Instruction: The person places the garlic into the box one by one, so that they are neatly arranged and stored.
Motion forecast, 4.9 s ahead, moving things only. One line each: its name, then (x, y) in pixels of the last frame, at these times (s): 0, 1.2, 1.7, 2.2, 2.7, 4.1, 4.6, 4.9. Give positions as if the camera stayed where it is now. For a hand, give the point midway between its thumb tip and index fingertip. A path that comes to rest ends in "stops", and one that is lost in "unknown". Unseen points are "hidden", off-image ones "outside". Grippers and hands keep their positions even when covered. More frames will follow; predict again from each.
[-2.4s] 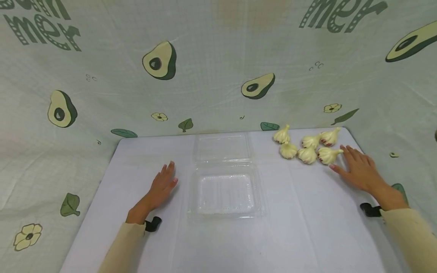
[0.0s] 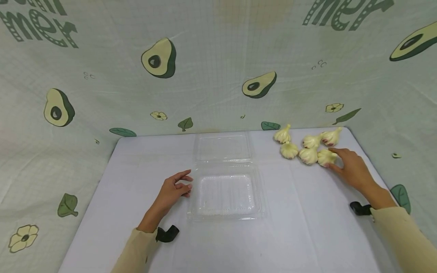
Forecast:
white garlic bulb: (326, 158) (321, 154) (285, 166) (257, 174) (234, 179) (208, 185) stops
right hand: (334, 159) (329, 157) (291, 168) (260, 177) (236, 181) (208, 187) stops

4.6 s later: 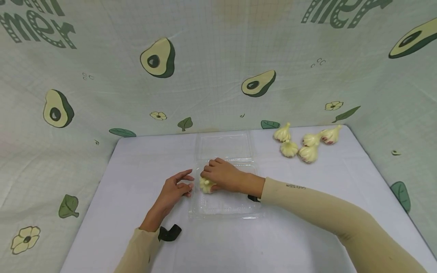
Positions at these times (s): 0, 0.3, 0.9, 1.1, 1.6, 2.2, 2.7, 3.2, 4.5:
right hand: (207, 187) (206, 186) (216, 177) (227, 172) (265, 160) (305, 153) (319, 151) stops

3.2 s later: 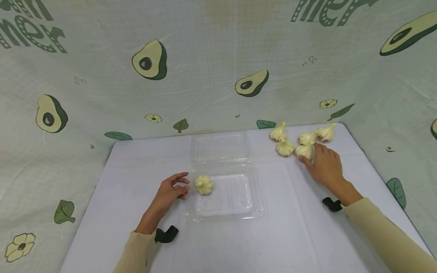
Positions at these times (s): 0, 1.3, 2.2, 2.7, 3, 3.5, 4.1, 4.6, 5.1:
white garlic bulb: (304, 152) (307, 149) (264, 158) (246, 167) (238, 172) (226, 179) (219, 183) stops
right hand: (313, 152) (315, 151) (270, 162) (250, 171) (241, 175) (229, 182) (223, 186) stops

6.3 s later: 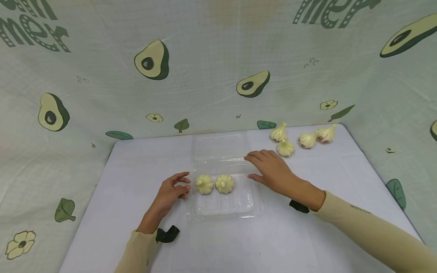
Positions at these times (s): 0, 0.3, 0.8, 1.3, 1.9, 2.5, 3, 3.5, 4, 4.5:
white garlic bulb: (285, 149) (285, 149) (285, 149) (285, 149) (283, 149) (283, 149) (282, 152) (273, 156) (255, 168) (245, 175)
right hand: (249, 169) (269, 160) (289, 152) (291, 150) (289, 149) (290, 150) (287, 153) (278, 159) (259, 170) (248, 179)

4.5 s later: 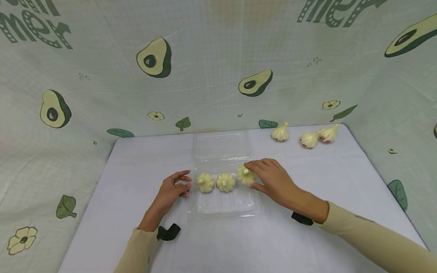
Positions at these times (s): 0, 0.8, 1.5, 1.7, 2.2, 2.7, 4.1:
right hand: (249, 179) (246, 181) (245, 182) (246, 182) (247, 181) (258, 172) (321, 143)

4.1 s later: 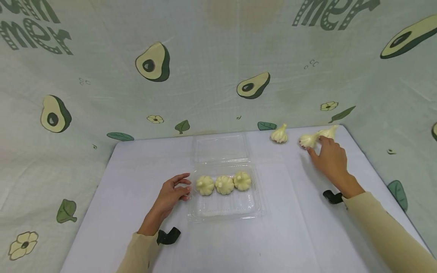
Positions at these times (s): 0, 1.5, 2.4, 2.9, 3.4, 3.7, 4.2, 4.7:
white garlic bulb: (308, 141) (303, 138) (300, 147) (274, 159) (250, 171) (236, 181) (218, 194) (209, 199)
right hand: (319, 144) (308, 138) (306, 149) (279, 161) (253, 173) (238, 183) (218, 196) (209, 202)

